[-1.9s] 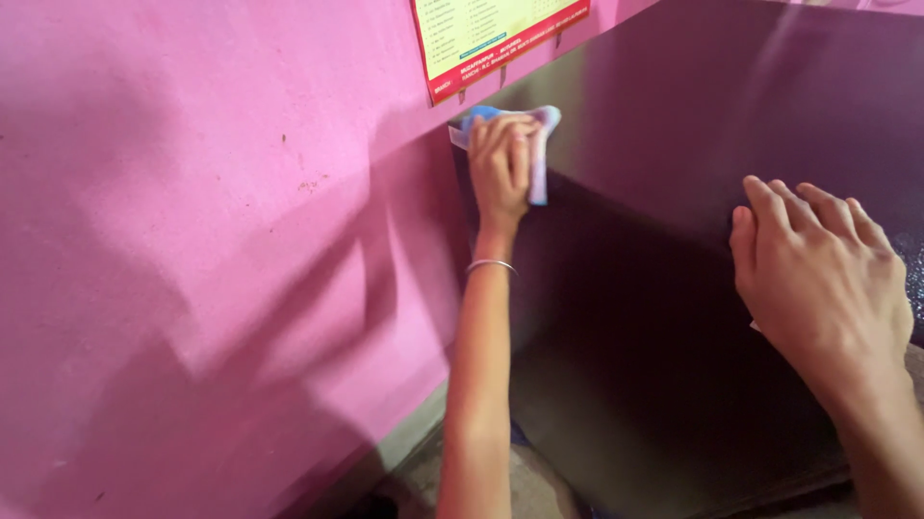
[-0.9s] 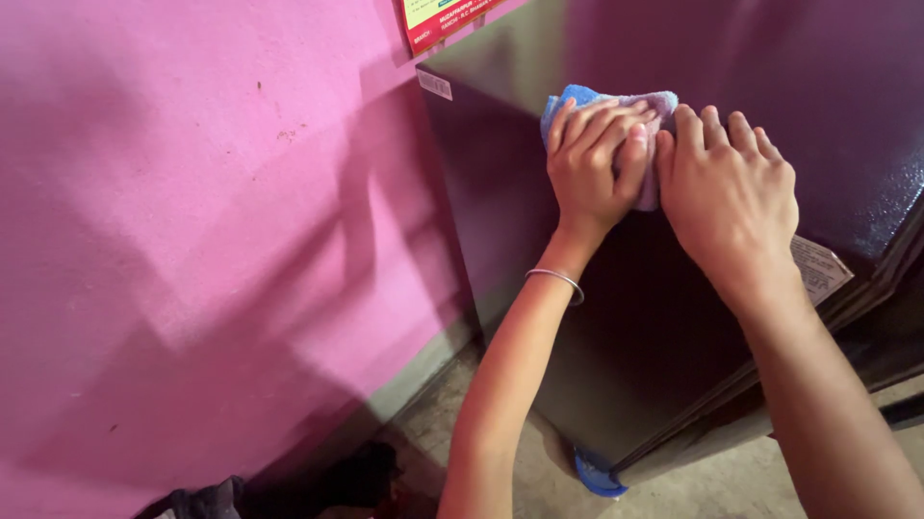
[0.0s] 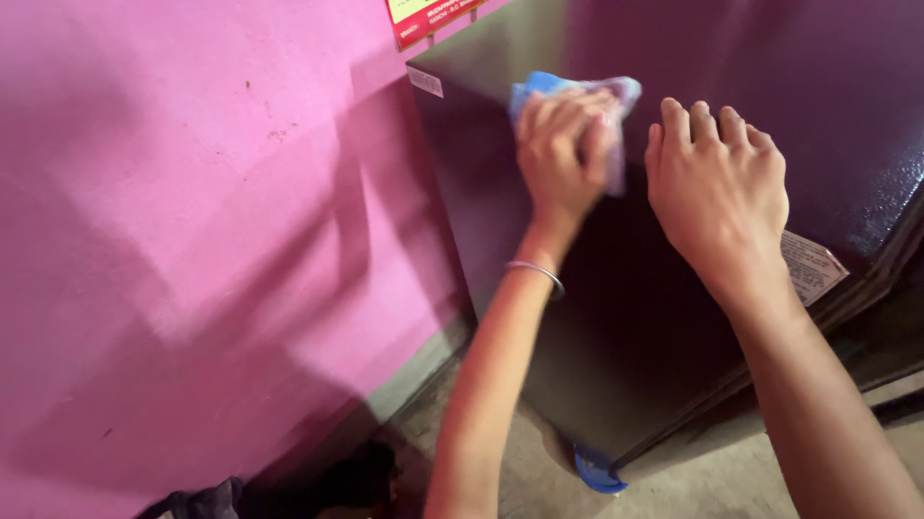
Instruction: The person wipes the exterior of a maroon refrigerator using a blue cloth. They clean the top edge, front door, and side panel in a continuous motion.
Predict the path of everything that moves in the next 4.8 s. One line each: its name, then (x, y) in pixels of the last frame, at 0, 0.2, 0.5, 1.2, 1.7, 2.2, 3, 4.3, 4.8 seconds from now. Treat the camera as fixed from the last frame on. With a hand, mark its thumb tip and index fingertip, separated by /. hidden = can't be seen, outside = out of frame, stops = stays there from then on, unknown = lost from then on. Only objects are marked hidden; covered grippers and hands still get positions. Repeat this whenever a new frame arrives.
blue and lilac cloth: (575, 121) (604, 135) (577, 123) (457, 73) (560, 114) (590, 126) (568, 123) (580, 138) (555, 124)
left hand: (602, 115)/(611, 100) (631, 132)/(645, 117) (592, 118)/(610, 102) (455, 59)/(477, 50) (582, 110)/(597, 94) (599, 118)/(625, 101) (569, 116)/(596, 100) (588, 141)/(617, 124) (559, 121)/(582, 104)
right hand: (658, 128)/(684, 112) (649, 124)/(681, 109) (660, 131)/(689, 111) (676, 126)/(694, 106) (656, 126)/(687, 106) (636, 149)/(685, 106) (639, 182)/(674, 121) (643, 194)/(681, 143) (654, 184)/(690, 136)

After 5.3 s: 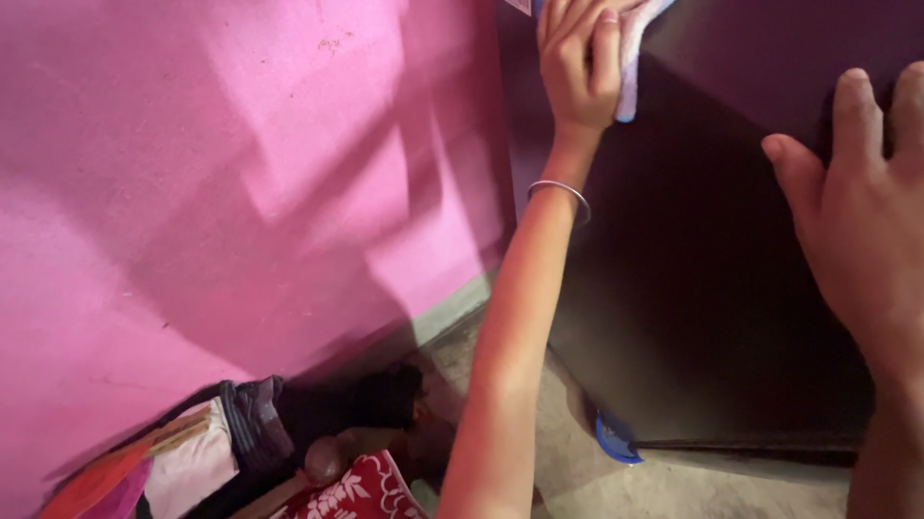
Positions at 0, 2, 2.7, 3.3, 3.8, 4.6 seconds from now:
blue and lilac cloth: (601, 32) (608, 32) (631, 119) (546, 39) (542, 88) (555, 29)
left hand: (607, 18)/outside outside/(607, 18) (630, 106)/(579, 79) (548, 32)/(506, 12) (536, 71)/(504, 65) (558, 14)/(514, 0)
right hand: (799, 175)/(869, 117) (834, 158)/(914, 96) (777, 117)/(836, 62) (782, 126)/(859, 61) (794, 132)/(867, 82) (758, 133)/(828, 89)

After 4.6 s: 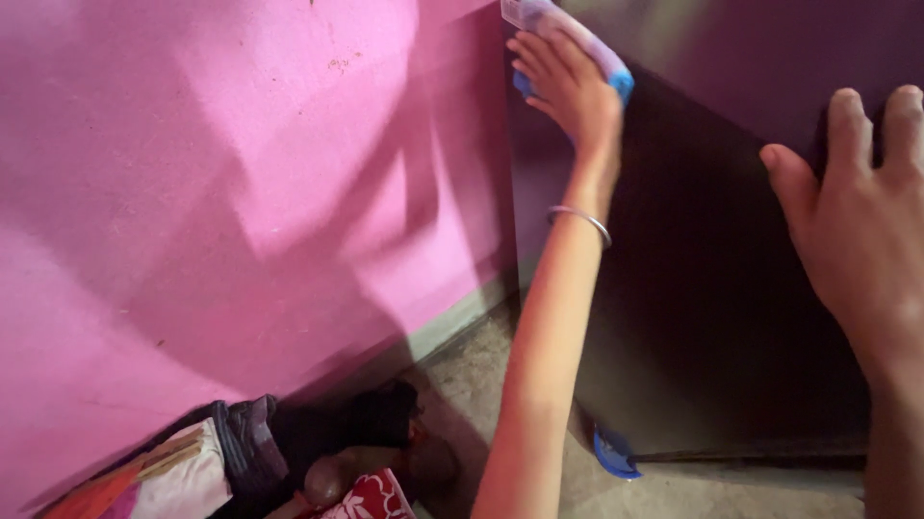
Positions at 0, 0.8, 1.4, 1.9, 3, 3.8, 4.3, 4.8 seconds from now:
blue and lilac cloth: (569, 58) (573, 161) (605, 102) (544, 72) (642, 84) (555, 90) (672, 164) (732, 215)
left hand: (573, 44)/(527, 29) (563, 147)/(533, 144) (593, 82)/(545, 74) (532, 60)/(508, 61) (639, 58)/(575, 45) (543, 72)/(512, 80) (669, 153)/(622, 128) (860, 218)/(781, 143)
right hand: (787, 169)/(859, 127) (796, 176)/(863, 128) (804, 178)/(874, 126) (829, 176)/(907, 133) (797, 178)/(872, 124) (833, 180)/(916, 130) (797, 141)/(887, 75) (737, 173)/(829, 103)

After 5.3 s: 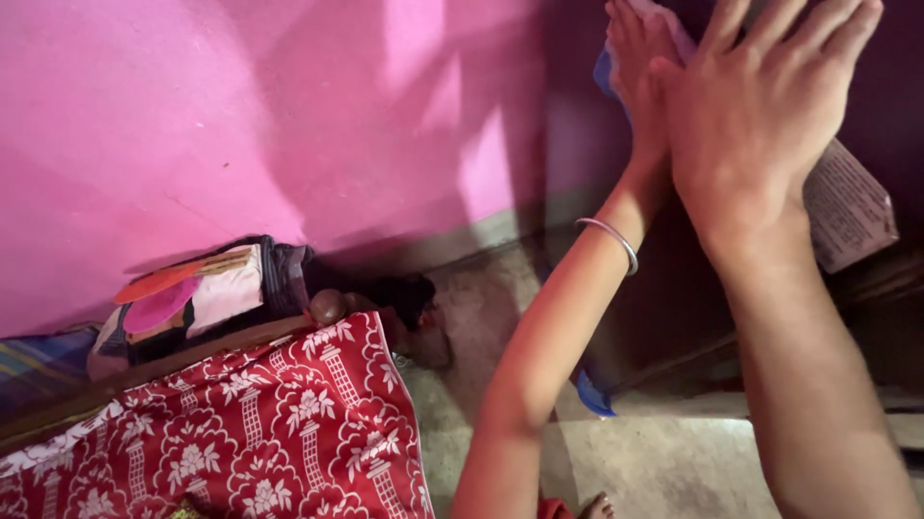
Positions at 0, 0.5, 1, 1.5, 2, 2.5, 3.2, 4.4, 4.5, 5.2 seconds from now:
blue and lilac cloth: (647, 61) (650, 147) (678, 120) (642, 34) (636, 79) (648, 96) outside outside outside (654, 53)
left hand: (683, 41)/outside (658, 125)/(624, 104) (777, 116)/(681, 66) (642, 10)/outside (640, 57)/(611, 43) (701, 93)/(642, 49) outside outside outside (704, 48)/(649, 17)
right hand: (681, 77)/outside (767, 62)/outside (723, 57)/outside (781, 67)/(825, 10) (777, 61)/(814, 5) (734, 56)/(768, 6) (745, 48)/(792, 1) (731, 37)/outside (723, 29)/outside (693, 8)/outside

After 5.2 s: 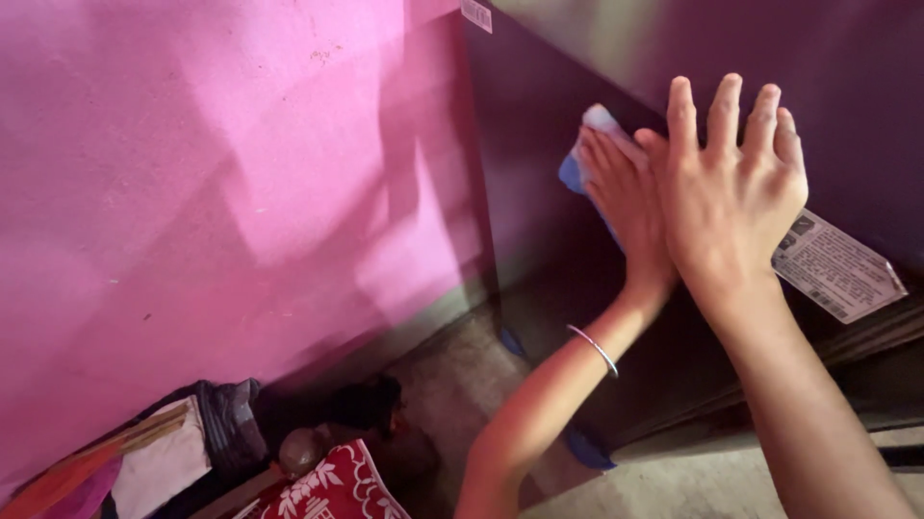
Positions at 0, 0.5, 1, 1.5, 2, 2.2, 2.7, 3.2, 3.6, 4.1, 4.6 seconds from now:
blue and lilac cloth: (609, 164) (581, 74) (592, 102) (661, 166) (782, 211) (722, 210) (728, 255) (675, 214) (613, 188) (636, 160) (625, 157)
left hand: (662, 161)/(593, 129) (592, 61)/(549, 28) (593, 86)/(563, 53) (581, 143)/(610, 121) (660, 93)/(676, 48) (674, 101)/(696, 54) (686, 99)/(700, 54) (672, 106)/(688, 57) (656, 115)/(671, 62) (641, 188)/(617, 136) (665, 178)/(618, 129)
right hand: (649, 134)/(694, 93) (675, 120)/(726, 82) (700, 104)/(737, 61) (655, 198)/(642, 128) (753, 234)/(767, 179) (704, 237)/(695, 176) (722, 277)/(698, 223) (652, 232)/(653, 184) (613, 214)/(608, 169) (664, 189)/(672, 132) (680, 173)/(714, 121)

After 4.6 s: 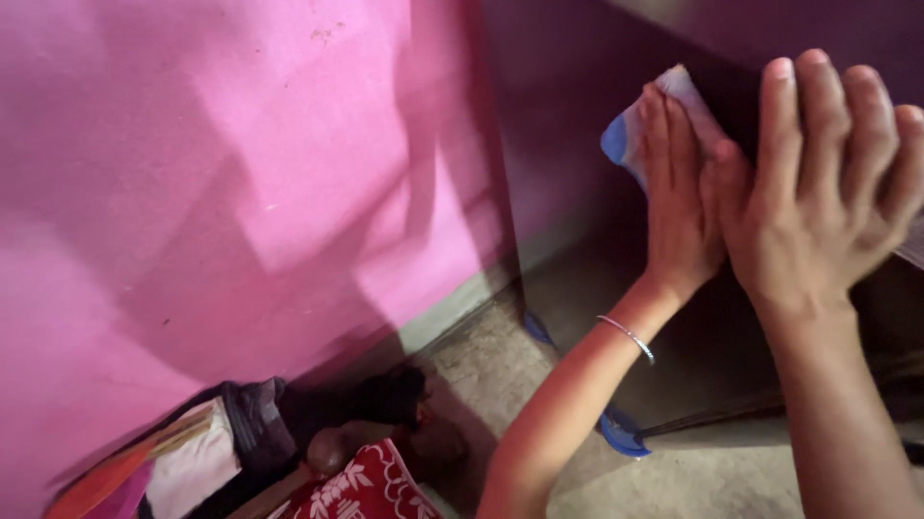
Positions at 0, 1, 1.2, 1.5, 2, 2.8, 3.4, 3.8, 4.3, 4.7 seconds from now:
blue and lilac cloth: (670, 138) (627, 148) (621, 149) (619, 120) (558, 84) (629, 126) (568, 107) (622, 148) (604, 104) (571, 99)
left hand: (720, 162)/(662, 106) (637, 143)/(590, 110) (634, 144)/(588, 110) (629, 114)/(585, 80) (558, 64)/(520, 45) (639, 118)/(595, 83) (565, 83)/(532, 68) (629, 145)/(589, 118) (609, 95)/(571, 64) (571, 79)/(538, 61)
right hand: (743, 156)/(787, 91) (747, 148)/(719, 87) (729, 162)/(710, 102) (714, 176)/(714, 117) (703, 191)/(718, 124) (713, 184)/(722, 119) (709, 185)/(724, 119) stops

